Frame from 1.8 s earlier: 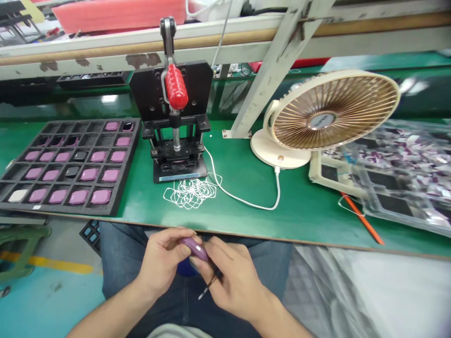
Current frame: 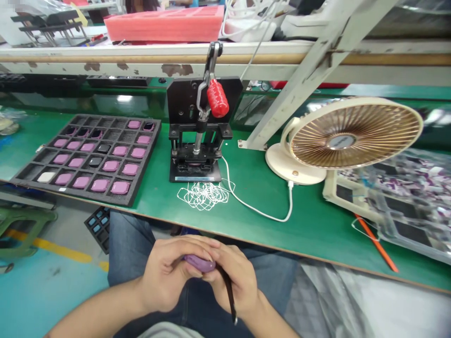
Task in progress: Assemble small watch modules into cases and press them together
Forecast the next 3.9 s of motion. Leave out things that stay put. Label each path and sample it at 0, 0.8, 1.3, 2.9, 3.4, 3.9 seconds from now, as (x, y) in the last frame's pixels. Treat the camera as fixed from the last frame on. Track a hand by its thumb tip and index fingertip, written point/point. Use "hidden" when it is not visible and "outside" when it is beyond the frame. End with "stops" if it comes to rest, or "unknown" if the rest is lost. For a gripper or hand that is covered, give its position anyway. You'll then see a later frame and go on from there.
purple watch case: (199, 263) (204, 237) (197, 178) hidden hidden (190, 161)
black tweezers: (229, 291) hidden hidden hidden (115, 135) outside
red-handled press lever: (217, 98) (217, 98) (226, 97) (217, 28) (217, 28) outside
left hand: (202, 272)/(216, 259) (192, 233)/(205, 225) (197, 177)/(198, 176) unknown
right hand: (205, 271)/(198, 251) (208, 215)/(216, 240) (208, 83)/(199, 61) (121, 141)/(126, 135) (110, 132)/(117, 136) outside/(207, 4)

